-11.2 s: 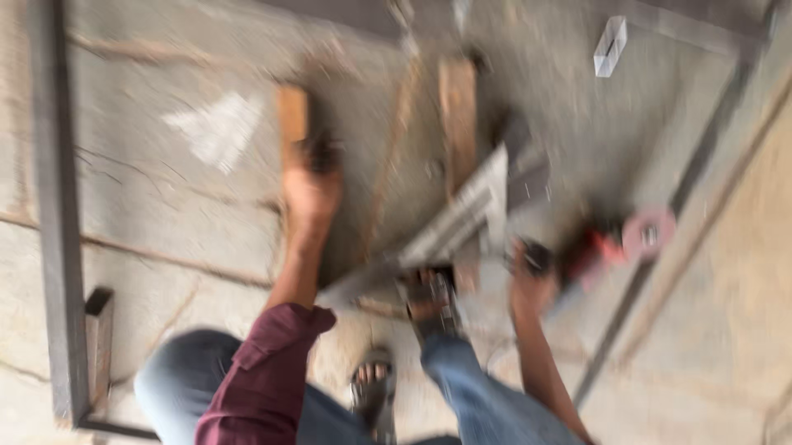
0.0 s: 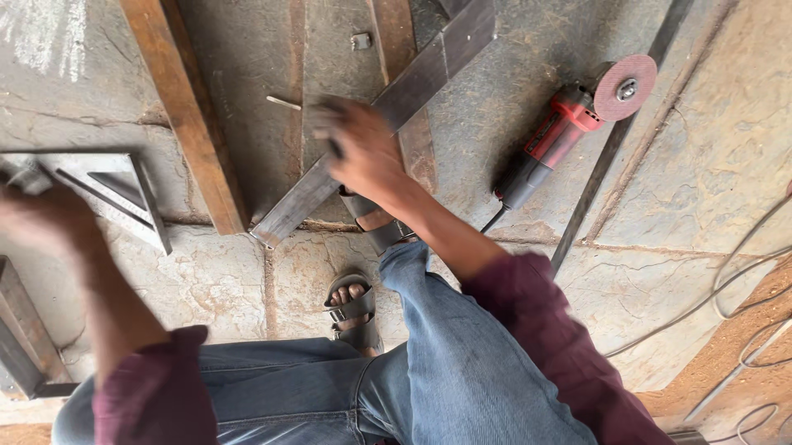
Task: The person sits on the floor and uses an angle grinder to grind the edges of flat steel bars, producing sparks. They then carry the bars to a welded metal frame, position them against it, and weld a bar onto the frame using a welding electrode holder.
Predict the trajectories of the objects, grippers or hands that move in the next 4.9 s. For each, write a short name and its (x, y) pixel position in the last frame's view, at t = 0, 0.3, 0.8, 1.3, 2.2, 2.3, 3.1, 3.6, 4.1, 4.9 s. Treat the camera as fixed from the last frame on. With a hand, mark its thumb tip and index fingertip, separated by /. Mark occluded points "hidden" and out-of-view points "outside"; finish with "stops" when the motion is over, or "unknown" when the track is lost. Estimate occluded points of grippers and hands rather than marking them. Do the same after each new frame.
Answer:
dark flat steel bar: (377, 124) (372, 125) (325, 121) (343, 114) (340, 114) (340, 114) (348, 127) stops
red angle grinder: (559, 133) (564, 123) (564, 130) (560, 130) (589, 157) (590, 157) (510, 171) (505, 164) (509, 155) (509, 145)
left hand: (34, 171)/outside (343, 208)/(314, 146) (310, 176)/(298, 108) (366, 168)/(339, 107) (501, 243)/(524, 174) (496, 244)/(516, 177) (351, 164)/(313, 122) stops
right hand: (328, 139)/(317, 122) (511, 147)/(577, 150) (519, 151)/(567, 151) (536, 128)/(560, 120) (601, 145)/(579, 137) (590, 144)/(575, 140) (489, 189)/(529, 172) (486, 186)/(527, 168) (488, 177)/(531, 156) (488, 166)/(532, 149)

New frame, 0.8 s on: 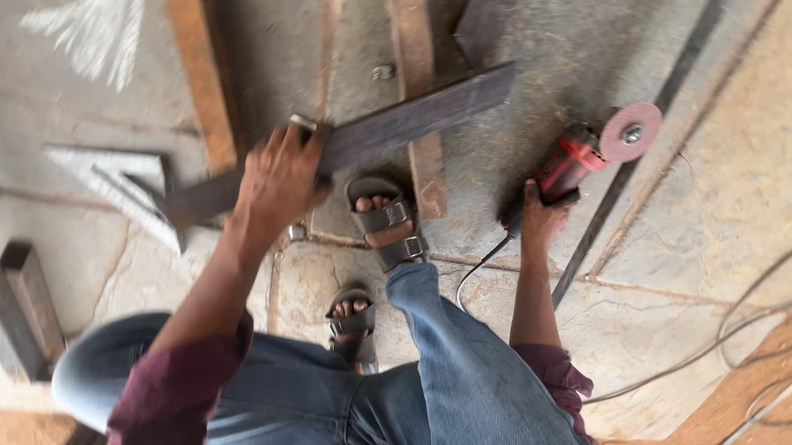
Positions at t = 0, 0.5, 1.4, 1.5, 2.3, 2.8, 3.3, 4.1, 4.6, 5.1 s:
dark flat steel bar: (344, 142) (361, 136) (358, 135) (358, 135) (365, 149) stops
red angle grinder: (572, 167) (568, 167) (592, 195) (594, 195) (515, 202) (512, 195) (516, 187) (516, 177) (516, 172) (518, 171)
left hand: (325, 191)/(320, 128) (378, 188)/(358, 129) (503, 271)/(529, 205) (499, 271)/(522, 208) (364, 183)/(332, 141) (366, 188)/(332, 145) (367, 186)/(334, 144) stops
right hand: (528, 183)/(575, 187) (545, 163)/(569, 157) (606, 184)/(585, 174) (595, 183)/(581, 178) (495, 217)/(535, 204) (492, 214)/(533, 200) (495, 206)/(538, 189) (496, 196)/(539, 183) (494, 189)/(539, 177) (494, 187)/(540, 174)

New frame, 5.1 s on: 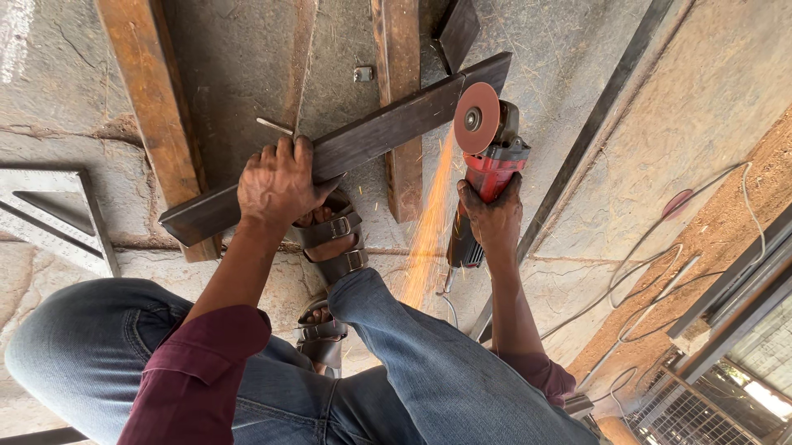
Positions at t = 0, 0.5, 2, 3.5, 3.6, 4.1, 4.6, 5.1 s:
dark flat steel bar: (337, 150) (337, 149) (339, 151) (333, 155) (332, 154) (336, 151) (320, 159) (317, 161)
red angle grinder: (488, 173) (487, 170) (493, 162) (503, 143) (500, 153) (486, 189) (484, 184) (483, 171)
right hand: (461, 185)/(499, 172) (464, 184)/(497, 171) (470, 182)/(491, 168) (471, 162)/(513, 144) (470, 170)/(501, 153) (463, 199)/(499, 184) (461, 196)/(498, 183) (458, 184)/(498, 170)

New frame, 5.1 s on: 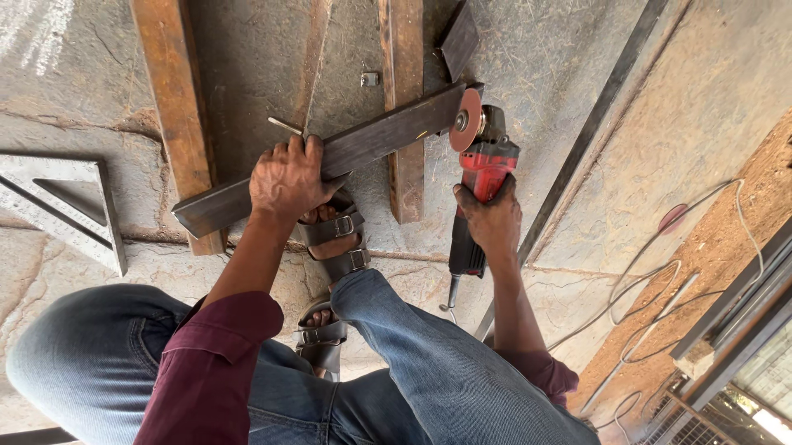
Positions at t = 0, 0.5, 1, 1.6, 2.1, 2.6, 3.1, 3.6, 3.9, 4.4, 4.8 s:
dark flat steel bar: (324, 158) (320, 160) (330, 165) (330, 165) (330, 165) (312, 153) (131, 72) outside hidden hidden hidden
red angle grinder: (483, 177) (490, 164) (496, 215) (532, 175) (528, 180) (500, 196) (496, 204) (505, 202) stops
left hand: (342, 186)/(309, 145) (343, 180)/(312, 137) (421, 243)/(416, 184) (491, 246)/(497, 227) (405, 164)/(402, 134) (304, 171)/(275, 112) (151, 193)/(52, 161) outside outside unknown
right hand: (458, 189)/(497, 177) (469, 175)/(500, 158) (482, 211)/(483, 210) (521, 163)/(512, 165) (543, 172)/(517, 160) (469, 196)/(484, 194) (454, 209)/(496, 206) (490, 360)/(510, 329) (625, 437)/(625, 389) outside unknown

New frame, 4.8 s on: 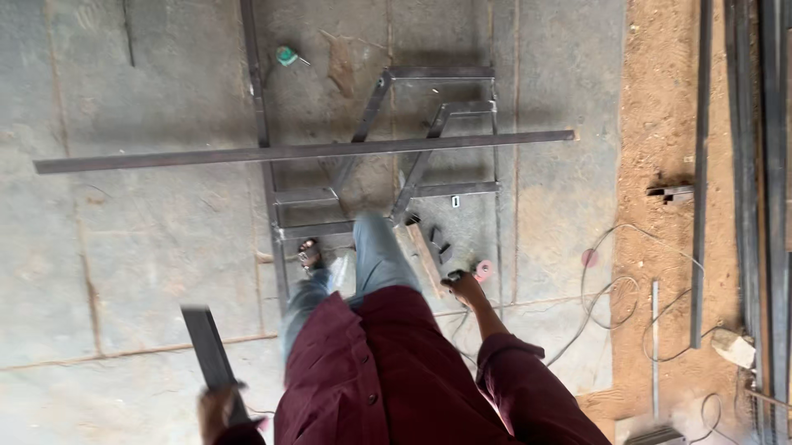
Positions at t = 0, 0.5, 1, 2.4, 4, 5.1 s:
dark flat steel bar: (214, 371) (150, 96) outside (307, 109) (316, 96) (334, 102)
black welding electrode holder with cable: hidden hidden hidden outside hidden (181, 79)
left hand: (253, 373)/(221, 377) (187, 141)/(139, 127) outside outside (322, 91)/(323, 100) (345, 95)/(344, 113)
right hand: (432, 278)/(439, 267) (410, 183)/(420, 188) (407, 95)/(412, 111) (281, 101)/(279, 123) (135, 63)/(109, 63) (274, 105)/(282, 109)

